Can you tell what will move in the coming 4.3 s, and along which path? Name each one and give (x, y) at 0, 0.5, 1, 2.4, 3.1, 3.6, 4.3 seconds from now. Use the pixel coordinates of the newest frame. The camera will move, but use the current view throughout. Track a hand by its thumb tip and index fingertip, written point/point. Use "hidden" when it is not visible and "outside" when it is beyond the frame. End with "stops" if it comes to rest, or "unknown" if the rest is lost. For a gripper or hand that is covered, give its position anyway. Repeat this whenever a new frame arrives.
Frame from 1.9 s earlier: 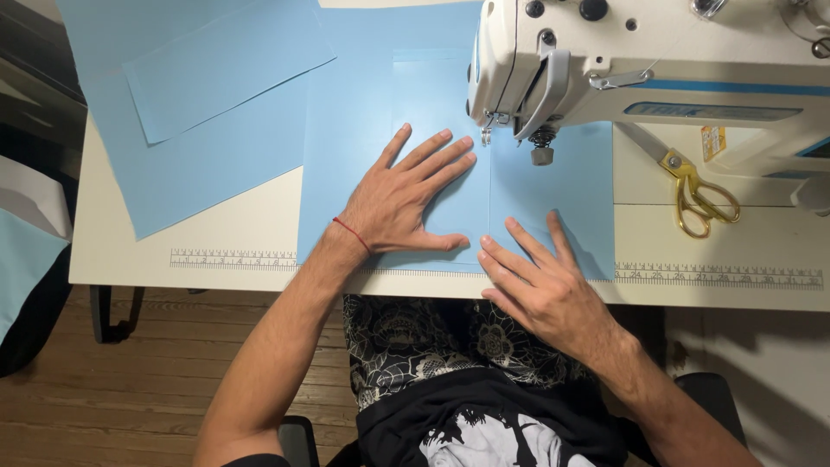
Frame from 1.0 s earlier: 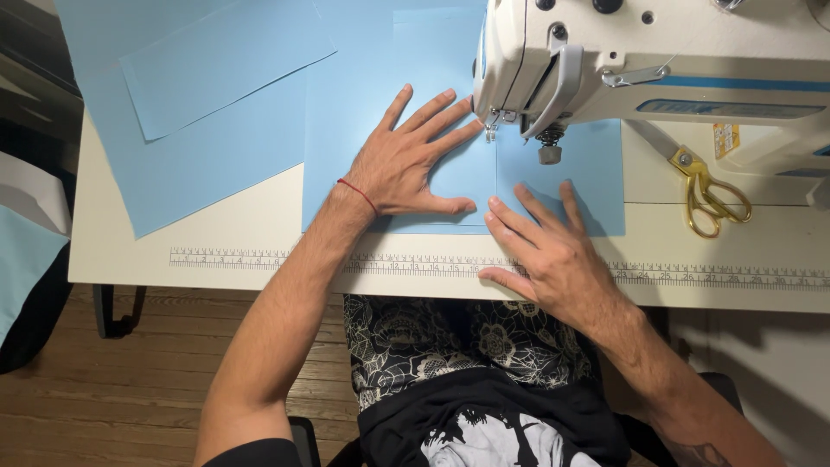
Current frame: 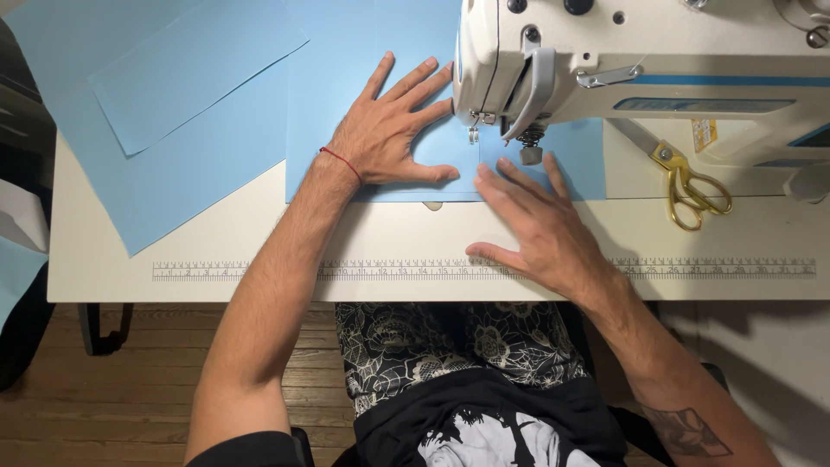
light blue fabric panel with pocket: (441, 57) (437, 61) (434, 63) (432, 50) (429, 34) (428, 29) (427, 16)
left hand: (456, 178)/(462, 103) (461, 174)/(455, 127) (463, 178)/(456, 126) (463, 166)/(465, 103) (459, 151)/(461, 92) (460, 139)/(465, 71) (455, 130)/(460, 72)
right hand: (469, 251)/(479, 180) (471, 246)/(478, 192) (469, 246)/(478, 188) (497, 255)/(511, 191) (719, 230)/(790, 195) (720, 233)/(792, 197) (726, 233)/(789, 197)

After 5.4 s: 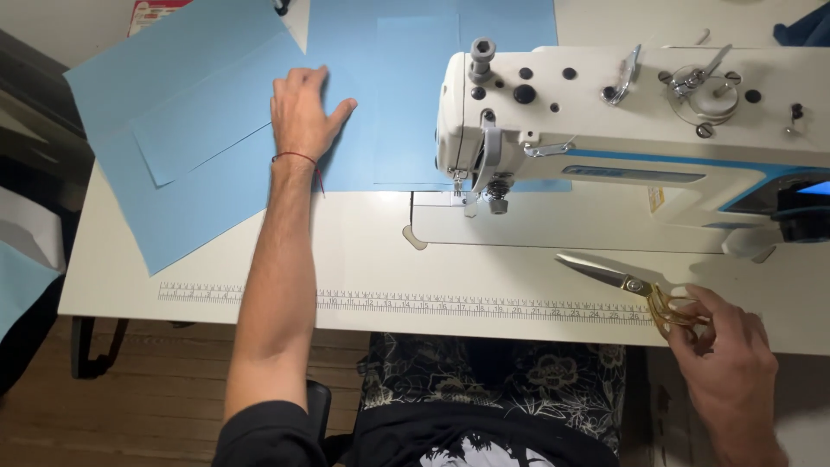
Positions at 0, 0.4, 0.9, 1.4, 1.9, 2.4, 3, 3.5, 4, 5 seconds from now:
light blue fabric panel with pocket: (428, 84) (430, 97) (402, 100) (276, 201) (254, 221) (284, 233) (290, 215) (290, 218) (295, 221) (249, 197)
gold-handled scissors: (641, 288) (629, 301) (590, 334) (425, 320) (385, 261) (395, 257) (320, 222) (263, 184) (251, 182) (359, 230)
left hand: (351, 99)/(321, 66) (359, 66)/(310, 34) (311, 69)/(293, 62) (150, 234)/(122, 224) (168, 301)/(135, 288) (205, 332)/(193, 338) (170, 187)/(200, 178) (182, 173)/(178, 180) (175, 173)/(189, 172) (115, 173)/(96, 153)
right hand: (679, 325)/(694, 288) (649, 335)/(667, 298) (578, 371)/(581, 336) (464, 343)/(421, 365) (403, 267)/(378, 289) (416, 279)/(389, 297) (351, 259)/(354, 219) (297, 214)/(294, 178) (281, 211)/(278, 180) (398, 243)/(367, 272)

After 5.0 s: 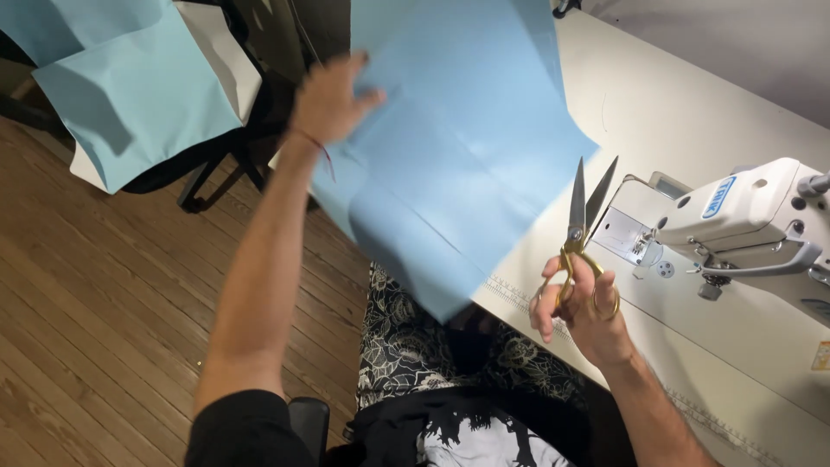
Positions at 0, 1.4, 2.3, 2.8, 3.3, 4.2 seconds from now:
light blue fabric panel with pocket: (447, 156) (440, 140) stops
gold-handled scissors: (576, 244) (554, 266) (537, 253) (535, 253) (510, 237) (688, 329)
left hand: (387, 89)/(377, 64) (480, 193)/(472, 194) (476, 191)/(472, 178) (469, 195)/(466, 199) (471, 190)/(466, 195) (253, 296)/(241, 252)
right hand: (613, 275)/(547, 277) (549, 310)/(573, 295) (537, 304)/(567, 275) (536, 303)/(565, 275) (517, 282)/(538, 254) (679, 384)/(687, 367)

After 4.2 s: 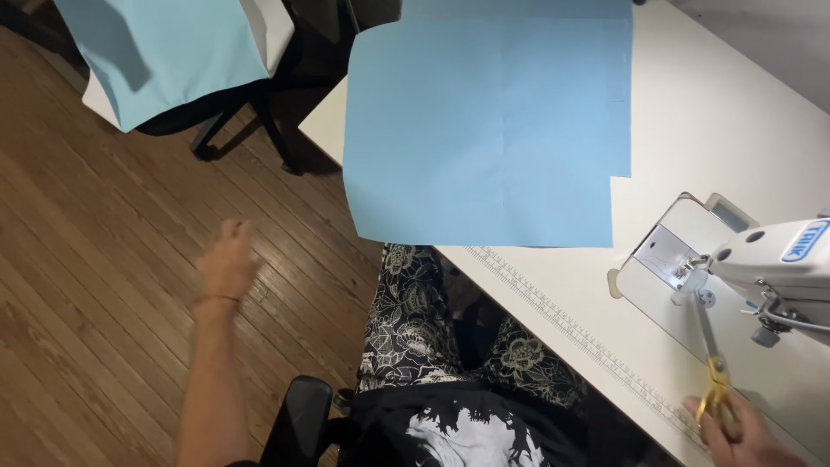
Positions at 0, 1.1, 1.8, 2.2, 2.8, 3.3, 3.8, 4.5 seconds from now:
light blue fabric panel with pocket: (490, 132) (364, 226) (468, 287) (497, 170) (506, 68) stops
left hand: (266, 265)/(258, 219) (223, 221)/(109, 155) (448, 232)/(442, 219) (412, 29)/(415, 52) (423, 33)/outside (426, 162)/(422, 141) (457, 352)/(448, 345) (449, 357)/(440, 346)
right hand: (692, 416)/(702, 399) (452, 268)/(443, 255) (454, 245)/(420, 228) (400, 413)/(418, 400) (446, 377)/(450, 360) (619, 442)/(628, 445) outside (246, 178)/(277, 156)

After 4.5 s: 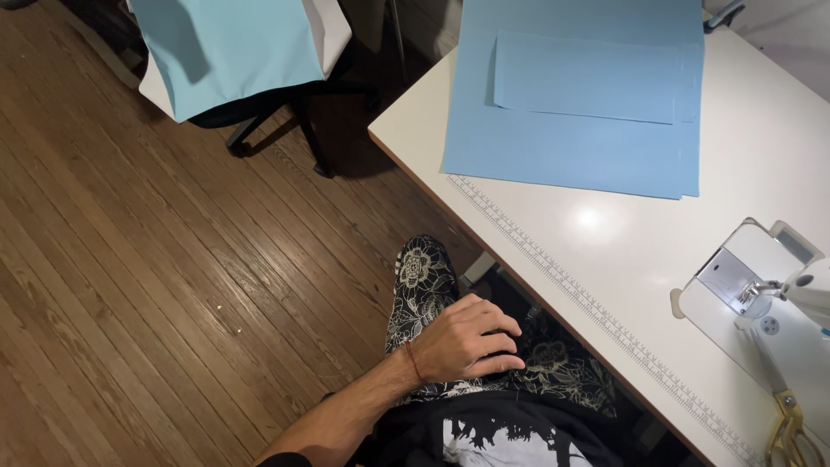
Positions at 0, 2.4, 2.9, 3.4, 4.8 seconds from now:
black and white fabric strip: hidden hidden hidden (404, 199) (205, 385)
left hand: (523, 363)/(510, 351) (449, 341)/(439, 328) (445, 341)/(449, 324) (431, 297)/(436, 275) outside

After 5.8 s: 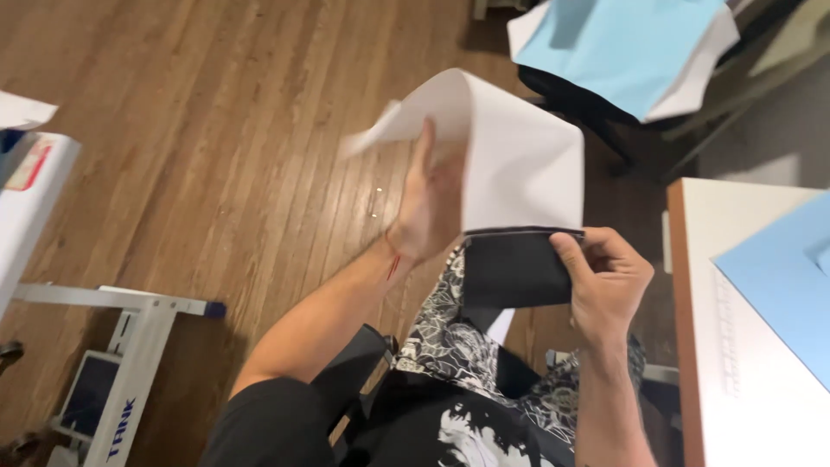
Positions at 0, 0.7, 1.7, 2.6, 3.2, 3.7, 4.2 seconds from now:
gold-handled scissors: hidden hidden outside outside (621, 382) (642, 368) (598, 346)
black and white fabric strip: (519, 253) (606, 316) (680, 310) (565, 232) (645, 302) (644, 315) (561, 268)
left hand: (430, 133)/(515, 128) (610, 283)/(617, 273) (700, 274)/(707, 258) (560, 210)/(561, 181) (646, 274)/(654, 245) (646, 289)/(652, 262) (557, 241)/(558, 212)
right hand: (556, 237)/(565, 241) (725, 423)/(721, 418) outside outside (641, 433)/(562, 404) (623, 414)/(582, 366) (601, 397)/(550, 375)

